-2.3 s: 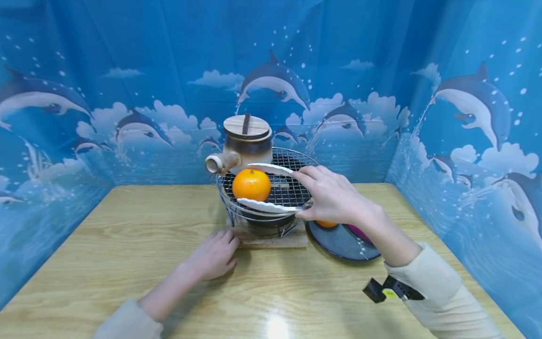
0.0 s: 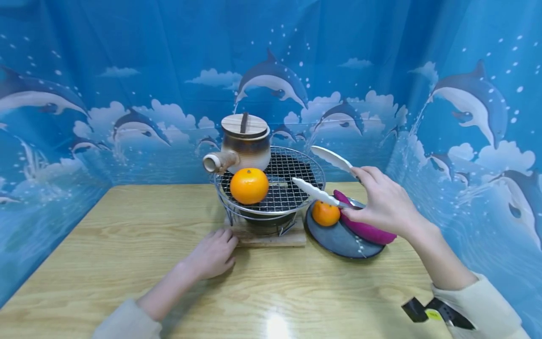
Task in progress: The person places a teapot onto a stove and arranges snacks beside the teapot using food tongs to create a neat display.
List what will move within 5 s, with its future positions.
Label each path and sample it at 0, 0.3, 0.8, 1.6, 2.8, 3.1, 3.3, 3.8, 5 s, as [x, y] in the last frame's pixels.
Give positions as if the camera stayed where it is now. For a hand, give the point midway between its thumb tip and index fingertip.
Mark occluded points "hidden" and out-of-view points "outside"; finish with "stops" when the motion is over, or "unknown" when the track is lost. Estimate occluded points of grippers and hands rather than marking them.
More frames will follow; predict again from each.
white food tongs: [346, 186] [358, 189] [371, 193] [378, 204] [370, 224] stops
right hand: [347, 189] [359, 192] [371, 196] [380, 205] [366, 223] [365, 224] [364, 224] [361, 227] [358, 226]

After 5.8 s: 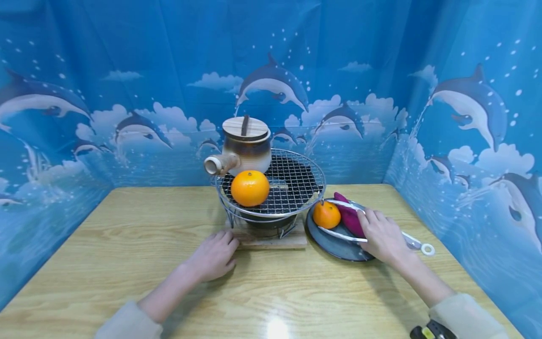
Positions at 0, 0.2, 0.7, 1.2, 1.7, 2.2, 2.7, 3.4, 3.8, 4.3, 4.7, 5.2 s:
white food tongs: [370, 229] [370, 228] [372, 225] [377, 221] [385, 217] [390, 215] [394, 211] [401, 205] [403, 202] [402, 195] [401, 193] [400, 191]
orange mandarin: [327, 215] [326, 213] [329, 209] [333, 204] [339, 199] [343, 195] [346, 190] [351, 184] [352, 180] [350, 174] [348, 172] [346, 169]
right hand: [360, 228] [360, 227] [363, 222] [368, 218] [377, 215] [381, 211] [385, 208] [391, 203] [394, 199] [392, 194] stops

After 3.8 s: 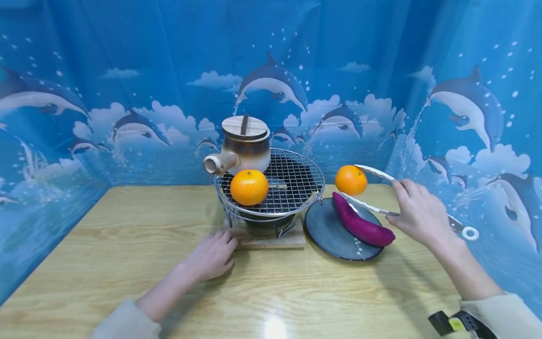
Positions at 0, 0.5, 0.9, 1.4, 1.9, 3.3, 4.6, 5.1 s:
white food tongs: [401, 202] [400, 195] [399, 192] [399, 190] [396, 191] [378, 194] [360, 194] [353, 191]
orange mandarin: [351, 180] [348, 173] [346, 171] [345, 169] [340, 169] [320, 177] [302, 184] [295, 185]
right hand: [392, 199] [390, 193] [390, 192] [389, 191] [386, 191] [370, 196] [350, 197] [343, 195]

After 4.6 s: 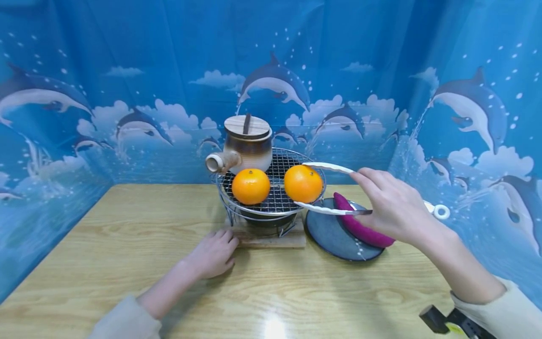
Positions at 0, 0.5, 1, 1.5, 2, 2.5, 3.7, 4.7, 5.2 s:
white food tongs: [362, 194] [354, 192] [354, 191] [353, 189] [352, 188] [350, 187] [349, 187] [362, 192] [373, 195]
orange mandarin: [303, 184] [296, 185] [296, 186] [294, 186] [294, 187] stops
right hand: [351, 198] [344, 195] [345, 195] [344, 193] [342, 193] [339, 193] [340, 191] [351, 197] [362, 200]

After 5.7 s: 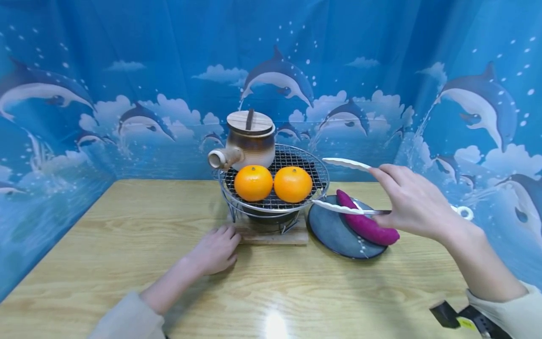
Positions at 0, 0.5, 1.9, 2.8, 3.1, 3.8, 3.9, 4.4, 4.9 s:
white food tongs: [383, 192] [392, 196] [407, 225] [406, 233] [407, 238] [411, 243] stops
right hand: [371, 194] [379, 196] [400, 221] [397, 231] [398, 237] [402, 244] [402, 245] [405, 248] [406, 251]

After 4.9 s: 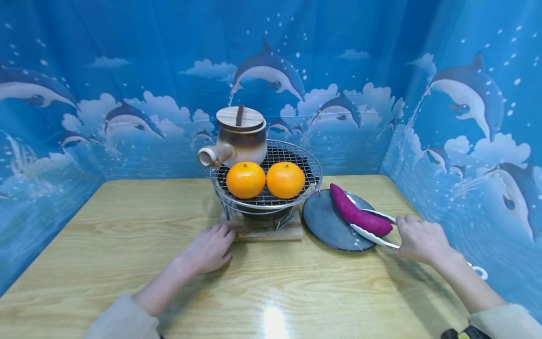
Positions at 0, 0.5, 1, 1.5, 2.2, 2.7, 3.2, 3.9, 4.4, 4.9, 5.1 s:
white food tongs: [406, 237] [405, 236] [404, 237] [404, 235] [403, 226] [400, 221] [402, 214] [398, 212] [399, 206] [400, 199] [402, 195]
purple sweet potato: [357, 217] [356, 216] [356, 215] [355, 212] [354, 201] [351, 194] [352, 185] [348, 184] [348, 178] [346, 172] [345, 168]
right hand: [399, 242] [394, 241] [394, 241] [394, 238] [395, 229] [395, 225] [395, 215] [390, 212] [391, 206] [392, 197] [393, 194]

